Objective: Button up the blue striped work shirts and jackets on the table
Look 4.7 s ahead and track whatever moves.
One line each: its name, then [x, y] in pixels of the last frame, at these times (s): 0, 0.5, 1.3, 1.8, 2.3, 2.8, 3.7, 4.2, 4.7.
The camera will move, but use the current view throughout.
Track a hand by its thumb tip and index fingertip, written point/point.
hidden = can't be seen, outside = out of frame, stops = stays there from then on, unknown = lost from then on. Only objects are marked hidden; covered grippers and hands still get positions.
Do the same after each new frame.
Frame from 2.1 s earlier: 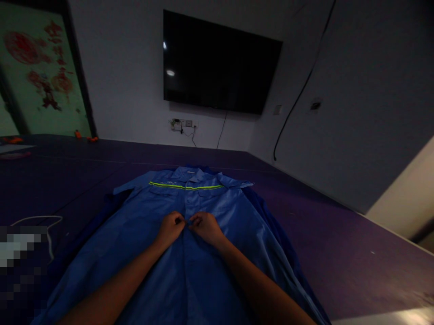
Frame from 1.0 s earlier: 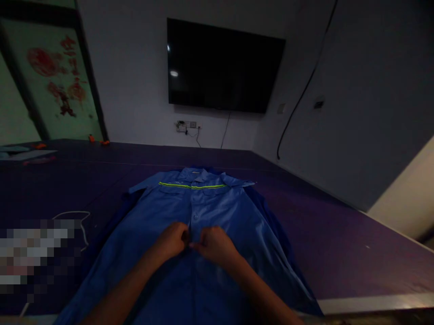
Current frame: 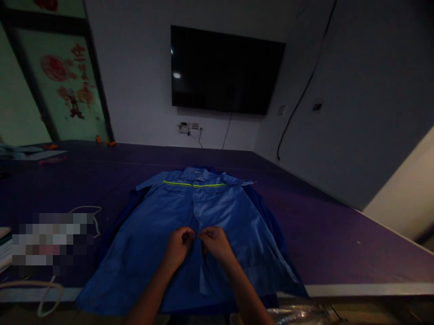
right hand: [199, 234]/[199, 241] [197, 241]/[196, 243] [197, 243]/[196, 243] [197, 244]/[196, 243] [196, 239]/[195, 242] [196, 245]/[197, 244] [196, 241]/[196, 243] [199, 239]/[196, 241] [199, 236]/[197, 240]

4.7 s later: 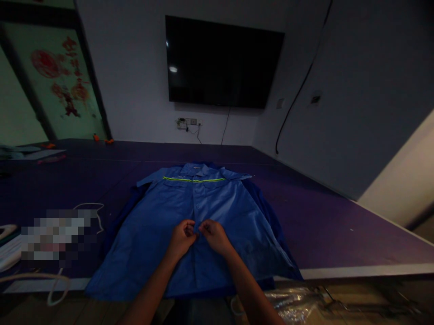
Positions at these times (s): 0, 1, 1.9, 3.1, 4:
left hand: [197, 235]/[196, 224] [193, 232]/[196, 224] [196, 279]/[200, 276] [195, 265]/[197, 269] [197, 263]/[198, 264]
right hand: [200, 228]/[198, 232] [200, 228]/[198, 229] [210, 276]/[204, 279] [203, 268]/[200, 272] [206, 271]/[200, 274]

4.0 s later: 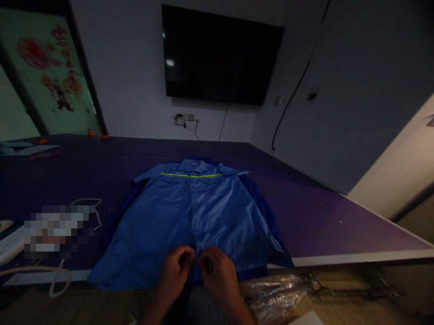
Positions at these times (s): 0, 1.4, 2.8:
left hand: [196, 253]/[197, 254] [191, 263]/[193, 256] [181, 194]/[181, 194]
right hand: [204, 261]/[199, 263] [203, 257]/[200, 260] [213, 214]/[213, 217]

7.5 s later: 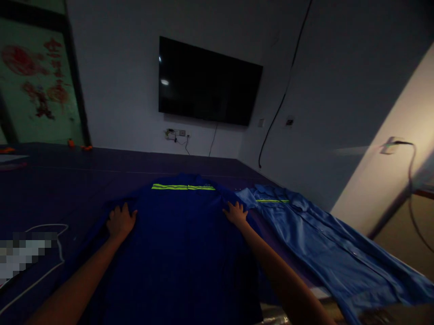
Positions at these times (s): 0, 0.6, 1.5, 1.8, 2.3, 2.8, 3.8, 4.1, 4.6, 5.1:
dark blue striped work jacket: [182, 246] [185, 236] [181, 232] stops
left hand: [136, 211]/[126, 206] [136, 196]/[133, 198] [180, 190]/[180, 190] [181, 190]/[179, 191] [181, 190]/[183, 189] stops
right hand: [224, 210]/[228, 203] [222, 203]/[226, 199] [187, 190]/[183, 187] stops

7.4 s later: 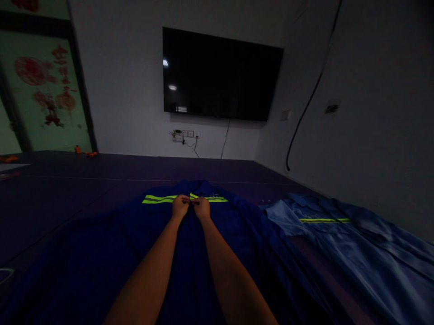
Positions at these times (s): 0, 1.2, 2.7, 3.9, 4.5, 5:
dark blue striped work jacket: [191, 255] [191, 256] [194, 260] [190, 285] stops
left hand: [187, 203]/[189, 200] [188, 202]/[191, 199] [193, 204]/[193, 199] [190, 225]/[189, 213] [191, 224]/[188, 214] [190, 224]/[189, 217]
right hand: [194, 204]/[189, 201] [196, 204]/[192, 199] [202, 208]/[198, 204] [195, 228]/[194, 225] stops

